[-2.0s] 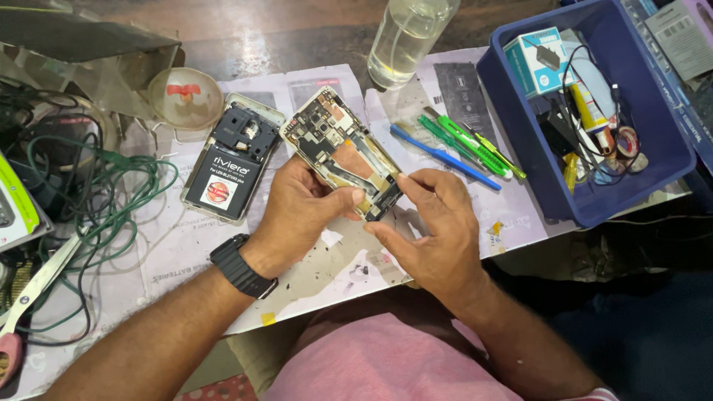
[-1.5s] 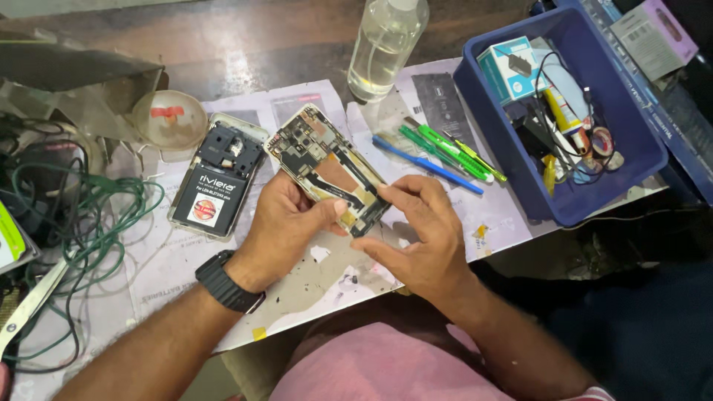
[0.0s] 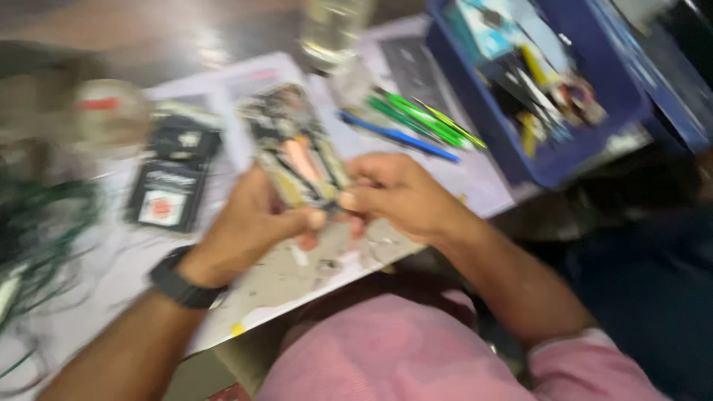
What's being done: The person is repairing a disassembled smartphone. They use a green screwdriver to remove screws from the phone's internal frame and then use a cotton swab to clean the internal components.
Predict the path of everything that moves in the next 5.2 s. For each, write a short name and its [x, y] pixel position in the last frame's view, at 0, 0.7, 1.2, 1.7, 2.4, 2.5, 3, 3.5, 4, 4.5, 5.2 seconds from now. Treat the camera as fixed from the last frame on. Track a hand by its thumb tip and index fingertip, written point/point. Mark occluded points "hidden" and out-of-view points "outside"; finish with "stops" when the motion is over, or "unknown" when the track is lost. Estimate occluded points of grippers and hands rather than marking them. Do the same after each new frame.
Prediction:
opened smartphone chassis: [290, 150] [291, 149] [303, 174] [297, 173] [313, 195] stops
yellow-green screwdriver: [455, 125] [455, 125] [455, 125] [455, 125] [455, 125] [455, 125] [455, 125] [455, 125] [445, 116] [437, 109] [389, 114]
left hand: [323, 216]/[314, 169] [313, 215]/[305, 174] [292, 223]/[266, 187] [283, 248]/[291, 237] [360, 268]/[362, 255] [423, 284]/[433, 258] [491, 267]/[494, 251] [494, 309]/[516, 284] [236, 146]/[240, 145] [167, 140]/[156, 120] [160, 147]/[144, 130]
right hand: [341, 198]/[329, 190] [345, 203]/[329, 196] [332, 215]/[323, 203] [327, 220]/[327, 163] [317, 136]/[305, 109] [297, 128]/[282, 109] [297, 148]/[282, 131] [335, 168]/[335, 163] [416, 130]/[415, 119] [457, 108]/[444, 97] [395, 123]/[384, 105]

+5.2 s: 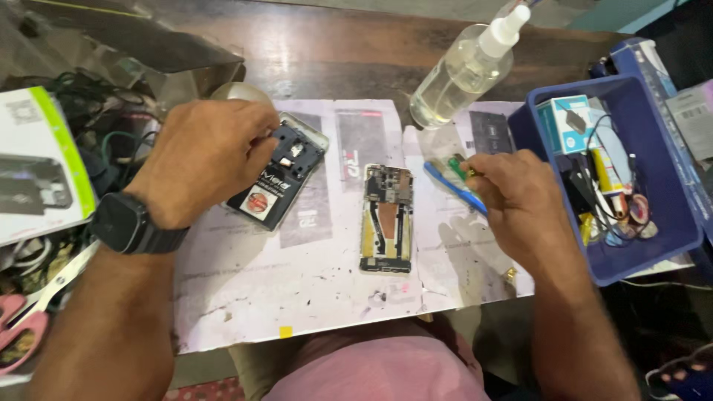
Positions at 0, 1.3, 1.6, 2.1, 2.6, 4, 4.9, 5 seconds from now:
yellow-green screwdriver: [472, 174] [302, 130] [296, 141] [299, 115] [342, 104] [475, 130] [417, 177] [415, 179]
black plastic motherboard cover: [293, 150] [293, 150] [293, 150] [291, 144] [301, 144] [415, 127] [391, 187] [390, 187]
left hand: [277, 144]/[271, 127] [250, 177]/[253, 143] [252, 183]/[241, 162] [252, 183]/[242, 163] [275, 146]/[260, 128] [302, 124]/[304, 130] [356, 222]/[348, 211] [355, 222]/[344, 213]
right hand: [474, 183]/[471, 165] [306, 168]/[310, 135] [300, 176]/[309, 139] [301, 165]/[304, 111] [325, 135]/[323, 131] [425, 159]/[434, 117] [411, 208]/[404, 169] [410, 209]/[404, 168]

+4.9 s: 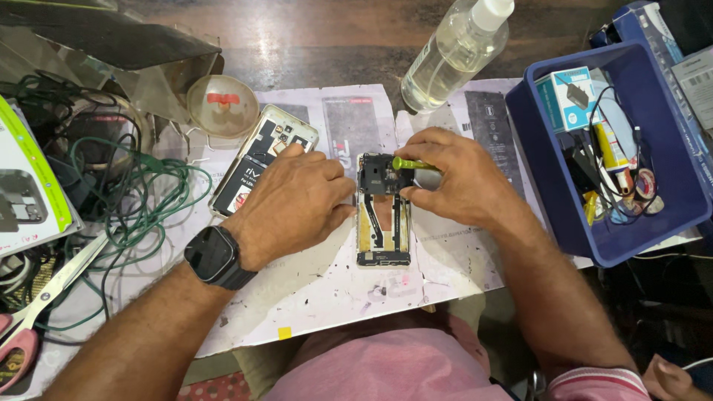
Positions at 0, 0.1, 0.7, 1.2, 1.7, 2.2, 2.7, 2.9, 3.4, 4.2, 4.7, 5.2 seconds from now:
yellow-green screwdriver: [410, 164] [408, 165] [401, 165] [401, 168] [400, 162] [399, 161] [404, 155] [405, 155] [397, 155] [395, 155] [329, 145] [271, 159]
black plastic motherboard cover: [383, 175] [383, 175] [383, 174] [386, 173] [386, 172] [388, 171] [393, 171] [395, 171] [395, 171] [390, 183] [291, 220] [291, 220]
left hand: [348, 213]/[340, 202] [348, 213]/[336, 205] [351, 220]/[342, 201] [358, 229]/[358, 194] [356, 230]/[361, 187] [359, 239]/[363, 186] [361, 272]/[368, 189] [361, 271]/[366, 181] [363, 277]/[367, 179] [362, 277]/[366, 181] [222, 142]/[226, 134] [227, 219]/[212, 180]
right hand: [406, 196]/[397, 155] [405, 197]/[397, 155] [406, 196]/[394, 155] [407, 195]/[394, 156] [405, 195]/[393, 154] [406, 189]/[394, 157] [408, 172]/[399, 153] [406, 171]/[398, 155] [402, 174]/[400, 157] [400, 182]/[396, 154] [325, 169]/[318, 158] [269, 196]/[275, 160]

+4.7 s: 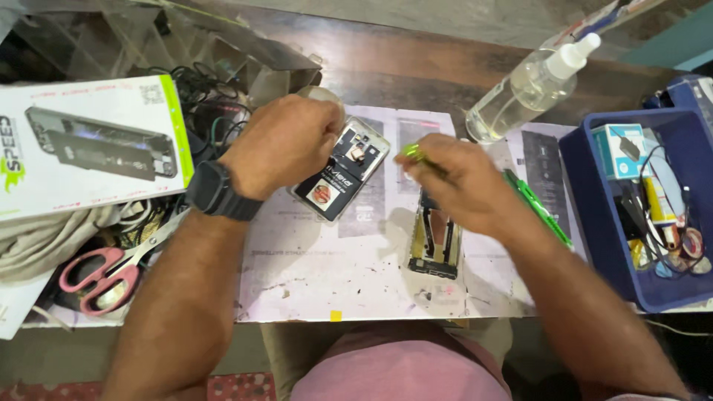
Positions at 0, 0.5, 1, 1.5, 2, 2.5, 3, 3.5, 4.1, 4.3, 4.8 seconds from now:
yellow-green screwdriver: [418, 155] [361, 161] [361, 149] [363, 148] [476, 128] [426, 197] [422, 179] [380, 169] [423, 126] [414, 129] [412, 132]
black Riviera battery: [329, 187] [329, 187] [329, 187] [337, 177] [415, 157] [386, 235] [374, 236] stops
left hand: [328, 138]/[331, 133] [313, 204]/[307, 169] [313, 203]/[307, 162] [314, 203]/[307, 164] [334, 129]/[320, 123] [338, 127]/[332, 120] [329, 122]/[324, 115] [335, 107]/[323, 114] [319, 143]/[330, 138] [318, 146]/[336, 134] [334, 143]/[337, 137]
right hand: [411, 174]/[405, 165] [352, 191]/[362, 162] [346, 184]/[362, 166] [348, 175]/[360, 168] [440, 147]/[438, 143] [407, 224]/[405, 214] [408, 197]/[411, 202] [378, 177]/[385, 148] [422, 130]/[442, 94] [414, 135]/[429, 100] [411, 136]/[424, 102]

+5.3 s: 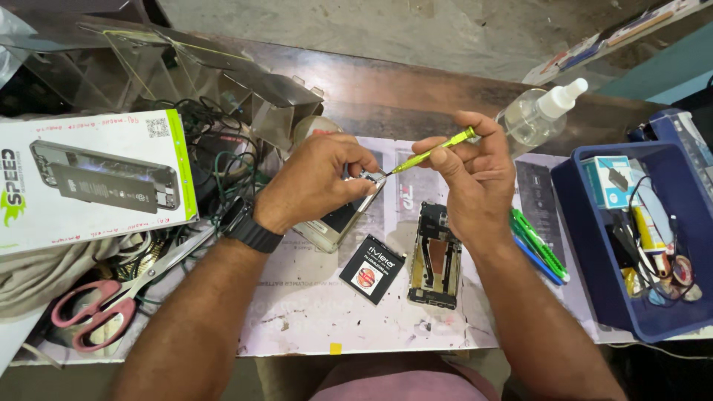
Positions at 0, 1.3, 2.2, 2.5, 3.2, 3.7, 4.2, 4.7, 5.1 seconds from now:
yellow-green screwdriver: [435, 150] [428, 156] [429, 161] [433, 160] [437, 162] [437, 162] [505, 229] [504, 303] [499, 308]
left hand: [371, 191]/[372, 174] [373, 184]/[362, 179] [379, 183]/[363, 179] [379, 180]/[361, 176] [382, 183]/[362, 179] [383, 180]/[365, 173] [387, 231]/[382, 209] [413, 306]/[423, 301] [418, 301]/[411, 300]
right hand: [436, 154]/[456, 119] [430, 160]/[454, 128] [431, 163]/[455, 134] [434, 162]/[461, 132] [438, 164]/[469, 134] [436, 164]/[469, 134] [503, 229]/[543, 207] [506, 304]/[536, 285] [500, 308]/[530, 285]

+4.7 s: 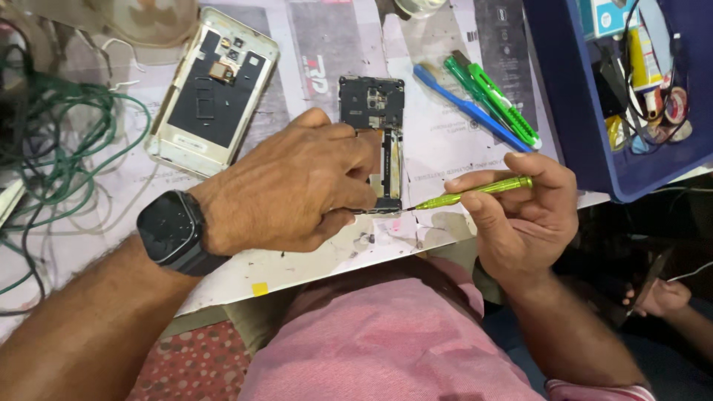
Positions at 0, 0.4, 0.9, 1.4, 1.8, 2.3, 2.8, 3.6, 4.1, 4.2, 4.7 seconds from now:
yellow-green screwdriver: [470, 194] [462, 203] [443, 197] [438, 195] [437, 195] [436, 197] [438, 195] [436, 198] [438, 205] [438, 207] [446, 204]
left hand: [349, 221]/[361, 213] [359, 211]/[351, 210] [356, 209]/[364, 210] [355, 214]/[365, 211] [355, 214]/[364, 211] [355, 215]/[364, 210] [356, 215]/[368, 209] [358, 210]/[369, 210] [359, 209]/[368, 208] [359, 210]/[369, 209] [356, 204]/[367, 206]
right hand: [473, 193]/[512, 164] [464, 202]/[503, 168] [442, 199]/[480, 167] [438, 198]/[474, 164] [435, 199]/[472, 164] [436, 199]/[472, 165] [439, 197]/[474, 162] [434, 200]/[470, 169] [434, 210]/[471, 180] [434, 212]/[471, 183] [439, 210]/[482, 181]

